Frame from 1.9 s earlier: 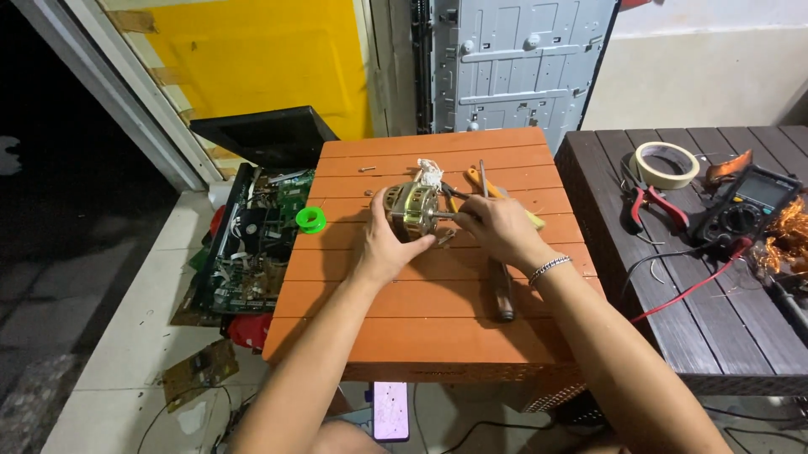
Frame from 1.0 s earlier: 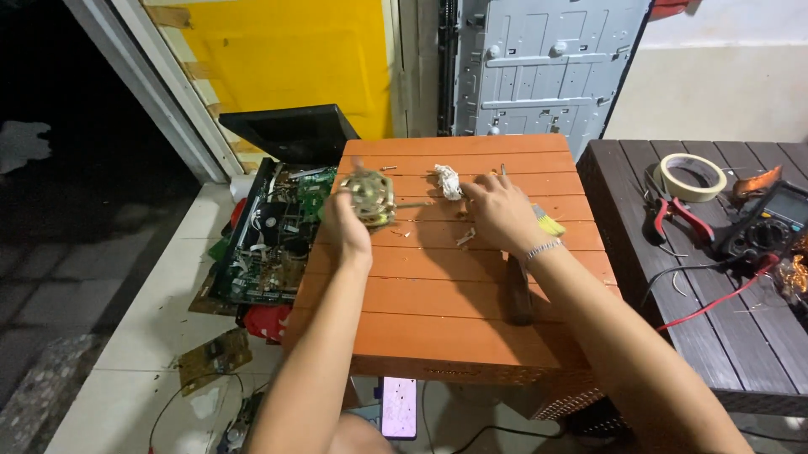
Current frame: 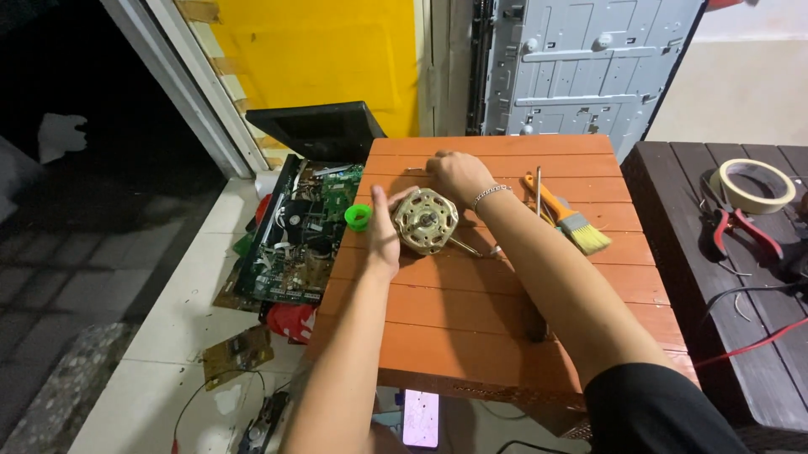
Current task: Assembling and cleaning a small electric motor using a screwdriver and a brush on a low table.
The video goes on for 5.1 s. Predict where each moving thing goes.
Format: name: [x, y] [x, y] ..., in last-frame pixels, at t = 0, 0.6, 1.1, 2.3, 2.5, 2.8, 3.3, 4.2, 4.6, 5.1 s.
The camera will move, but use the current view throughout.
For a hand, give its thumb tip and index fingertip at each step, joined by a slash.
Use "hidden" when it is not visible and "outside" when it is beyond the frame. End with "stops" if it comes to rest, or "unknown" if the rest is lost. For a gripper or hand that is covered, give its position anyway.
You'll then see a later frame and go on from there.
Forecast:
small metal electric motor: [424, 222] [427, 225] [435, 215] [452, 222] [452, 221] [449, 220] [458, 227] [446, 224] stops
small metal screw: [414, 170] hidden hidden [484, 218] [482, 216] [471, 215] [473, 222] hidden hidden hidden
left hand: [373, 183]/[421, 185] [392, 185]/[424, 186] [435, 198]/[425, 197] [477, 222]/[472, 214] [470, 218]/[468, 214] [467, 219]/[464, 217] [468, 221]/[466, 217] [430, 198]/[426, 203] stops
right hand: [429, 178]/[435, 171] [425, 177]/[429, 173] [468, 179]/[459, 163] [483, 226]/[479, 215] [485, 208]/[480, 219] [477, 216]/[481, 213] [481, 218]/[480, 218] [478, 225]/[480, 216] [459, 240]/[458, 234] [452, 240]/[457, 240]

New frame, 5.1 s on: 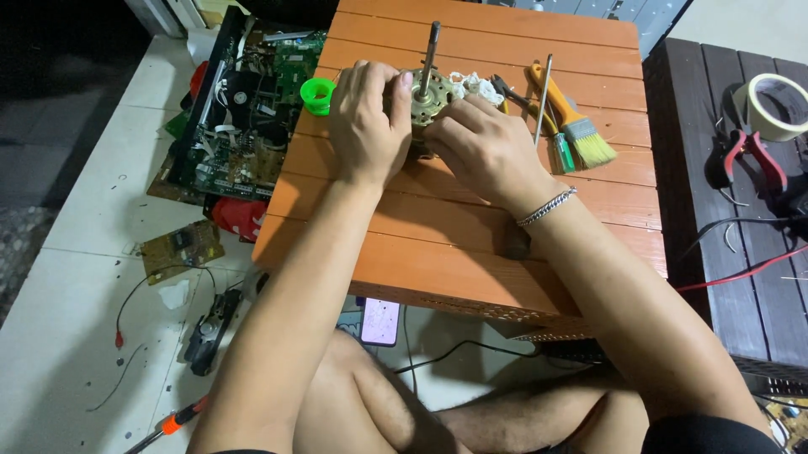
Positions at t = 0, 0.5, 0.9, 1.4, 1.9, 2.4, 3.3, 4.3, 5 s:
small metal electric motor: [423, 108] [422, 106] [424, 101] [428, 117] [422, 113] [428, 106] [456, 86] [458, 93] [460, 92]
left hand: [405, 72]/[397, 84] [407, 73]/[397, 84] [459, 104]/[443, 122] [434, 161]/[438, 124] [422, 156]/[440, 126] [417, 160]/[447, 112] [482, 96]/[455, 57] [481, 104]/[465, 61] [473, 107]/[471, 58]
right hand: [429, 134]/[435, 135] [438, 135]/[436, 128] [450, 117]/[450, 95] [532, 65]/[524, 68] [475, 128]/[480, 128] [468, 115]/[460, 130] [493, 80]/[500, 73] [486, 85]/[493, 81] [486, 83]/[492, 81]

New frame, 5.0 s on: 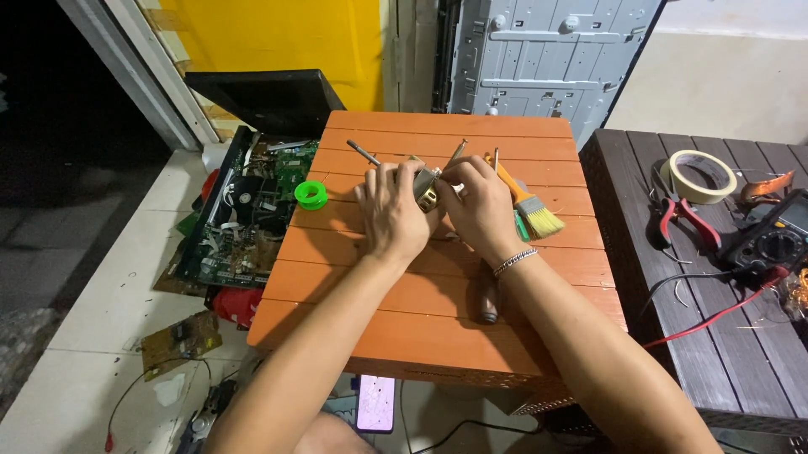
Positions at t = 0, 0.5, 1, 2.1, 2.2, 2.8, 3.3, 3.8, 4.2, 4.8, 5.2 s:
left hand: [434, 198]/[426, 164] [431, 201]/[422, 163] [435, 200]/[424, 165] [408, 196]/[435, 166] [407, 197]/[436, 165] [419, 193]/[431, 167] [441, 202]/[432, 171] [440, 201]/[430, 170] [444, 199]/[429, 171] [433, 202]/[431, 172] [430, 202]/[429, 175]
right hand: [441, 181]/[444, 179] [435, 184]/[439, 175] [436, 186]/[438, 176] [444, 183]/[447, 180] [443, 183]/[448, 179] [444, 185]/[448, 182] [454, 181]/[454, 176] stops

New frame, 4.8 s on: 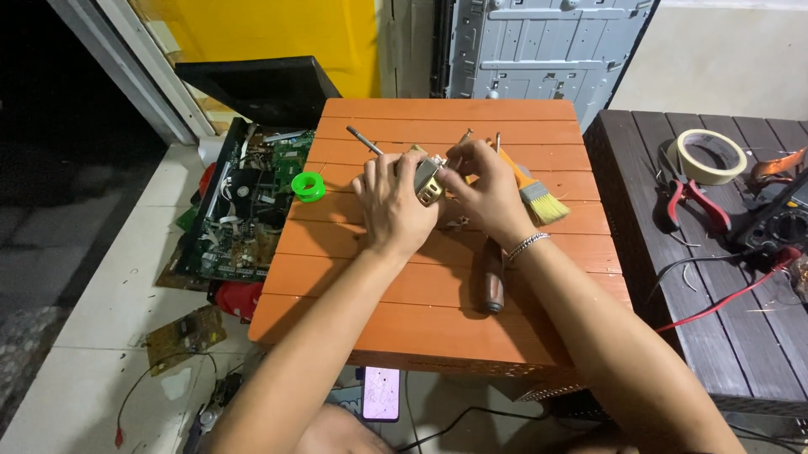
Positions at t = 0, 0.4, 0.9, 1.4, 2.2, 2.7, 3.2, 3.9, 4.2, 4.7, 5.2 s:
long screwdriver with brown handle: [492, 246] [492, 246] [492, 246] [492, 246] [492, 246] [492, 246] [508, 223] [562, 408] [502, 407] [599, 314] [566, 220]
left hand: [430, 188]/[427, 157] [428, 188]/[425, 160] [422, 181]/[420, 152] [425, 179]/[420, 150] [424, 186]/[425, 153] [438, 190]/[425, 153] [435, 195]/[425, 154] [424, 192]/[447, 168] [421, 189]/[425, 173] [412, 186]/[412, 181] [412, 185]/[410, 179]
right hand: [445, 170]/[454, 156] [449, 165]/[451, 158] [443, 171]/[447, 158] [440, 171]/[446, 162] [447, 162]/[450, 162] [474, 179]/[498, 184] [515, 205]/[518, 179] [591, 421]/[569, 394] [575, 421]/[562, 391] [629, 339]/[600, 297] [591, 238]/[559, 208]

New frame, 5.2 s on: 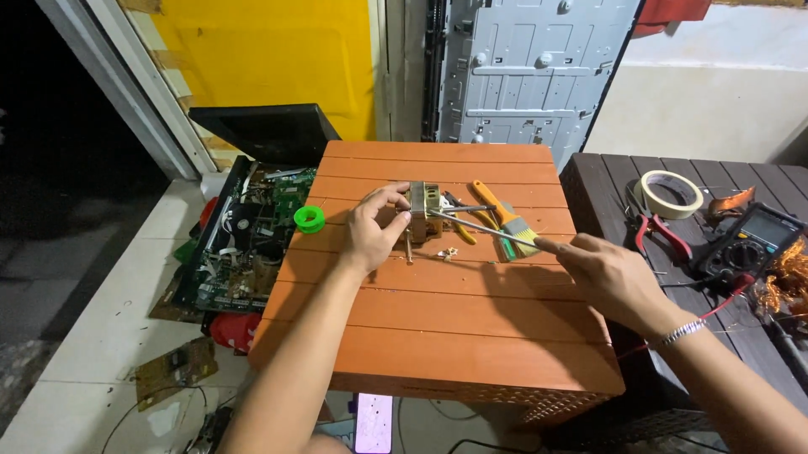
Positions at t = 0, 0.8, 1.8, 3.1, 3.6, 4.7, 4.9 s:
long screwdriver with brown handle: [540, 245] [550, 209] [537, 216] [504, 228] [468, 234] stops
left hand: [407, 217]/[405, 212] [407, 218]/[407, 212] [409, 218]/[411, 211] [409, 215]/[413, 190] [403, 217]/[423, 187] [420, 200]/[398, 199] [433, 206]/[402, 198]
right hand: [566, 265]/[537, 239] [550, 214]/[550, 207] [518, 220]/[520, 217] [481, 201]/[490, 200] [491, 196]/[499, 202] [468, 200]/[474, 217] [469, 191]/[477, 214]

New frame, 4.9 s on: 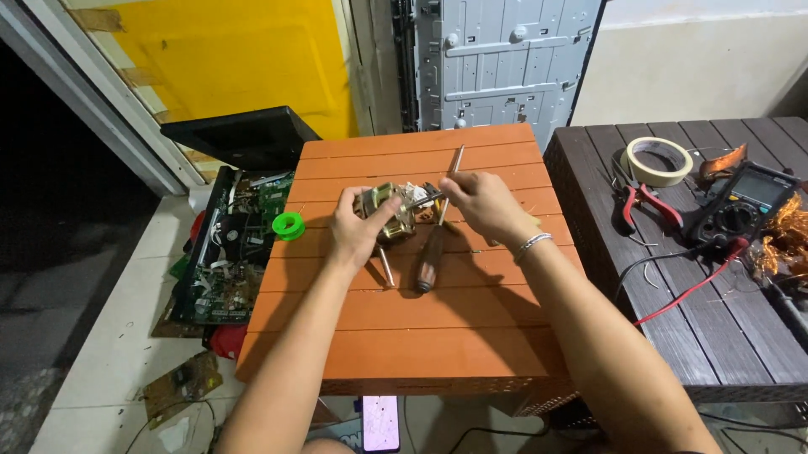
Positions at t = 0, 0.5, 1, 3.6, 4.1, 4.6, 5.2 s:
small metal electric motor: [388, 212] [384, 215] [391, 213] [391, 219] [412, 214] [381, 184] [367, 157]
left hand: [409, 200]/[380, 193] [399, 199]/[381, 192] [381, 194]/[372, 192] [384, 201]/[370, 204] [395, 200]/[380, 209] [389, 177]/[356, 162] [393, 172]/[336, 132]
right hand: [445, 180]/[456, 203] [432, 191]/[442, 197] [432, 191]/[439, 196] unknown

